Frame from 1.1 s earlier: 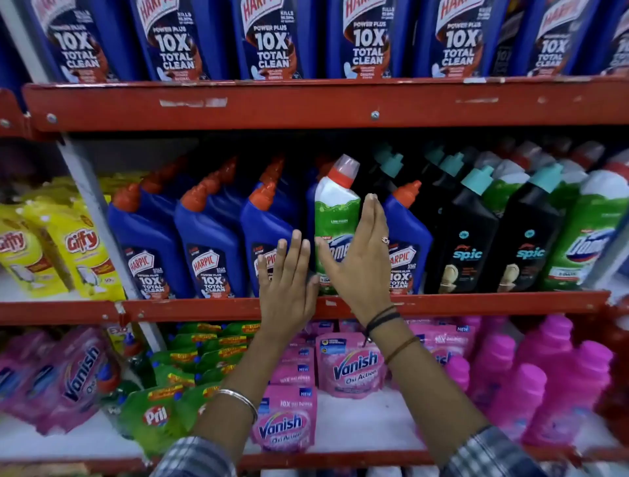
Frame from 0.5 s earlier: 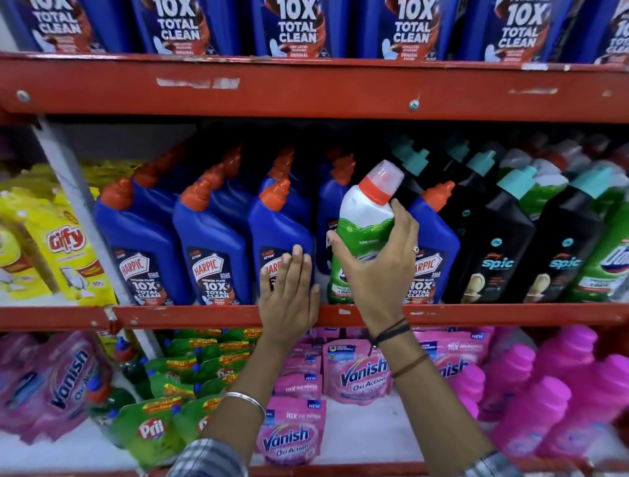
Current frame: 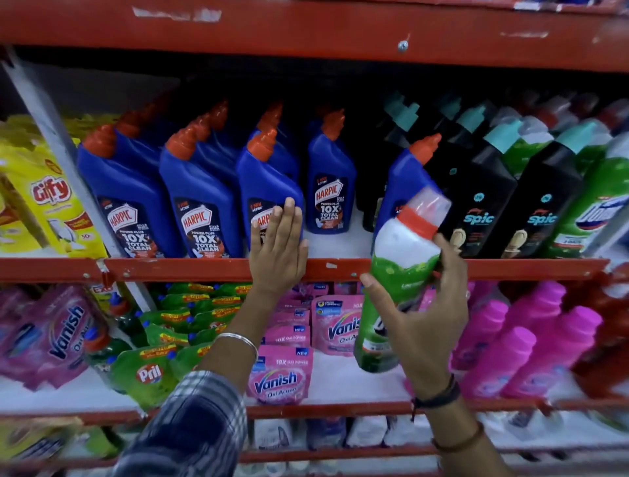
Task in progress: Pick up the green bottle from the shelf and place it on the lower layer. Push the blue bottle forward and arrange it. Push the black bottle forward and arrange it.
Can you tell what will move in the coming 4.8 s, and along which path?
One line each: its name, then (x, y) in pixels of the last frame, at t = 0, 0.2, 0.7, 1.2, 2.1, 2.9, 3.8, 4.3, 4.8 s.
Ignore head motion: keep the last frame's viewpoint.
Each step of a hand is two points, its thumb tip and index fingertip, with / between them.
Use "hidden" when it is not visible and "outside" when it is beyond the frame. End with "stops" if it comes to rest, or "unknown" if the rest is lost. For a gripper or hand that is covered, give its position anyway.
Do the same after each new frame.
green and white Domex bottle: (399, 282) (389, 332) (362, 348) (361, 356) stops
blue Harpic bottle with orange cap: (405, 192) (405, 192) (405, 192) (405, 192) (384, 188) (342, 199) (343, 204) stops
black Spic bottle with teal cap: (541, 199) (541, 199) (541, 199) (541, 199) (541, 199) (541, 199) (541, 199) (558, 208) (481, 190)
right hand: (370, 275)/(430, 240) (360, 323)/(407, 296) (344, 347)/(377, 329) (350, 333)/(402, 319) (340, 217)/(407, 209) (306, 226)/(377, 209) (520, 218)/(568, 222) (507, 220)/(578, 217) (429, 220)/(502, 206)

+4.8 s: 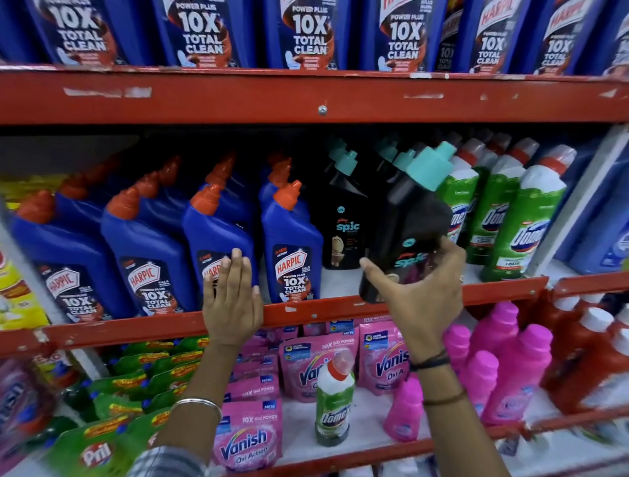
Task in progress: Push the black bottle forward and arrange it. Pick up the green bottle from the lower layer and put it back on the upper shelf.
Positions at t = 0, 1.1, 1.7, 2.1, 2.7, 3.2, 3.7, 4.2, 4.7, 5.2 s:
green and white Domex bottle: (334, 400) (334, 400) (334, 400) (334, 394) (360, 382) (466, 277) (504, 202) (490, 210) (479, 216) (479, 215)
black Spic bottle with teal cap: (410, 228) (356, 235) stops
right hand: (370, 259)/(434, 240) (329, 255)/(388, 241) (341, 311)/(380, 296) (309, 405)/(351, 385) (338, 399)/(370, 384) (431, 294)/(471, 284) (473, 216)/(523, 210) (460, 221)/(505, 216) (453, 230)/(493, 222) (452, 230)/(495, 219)

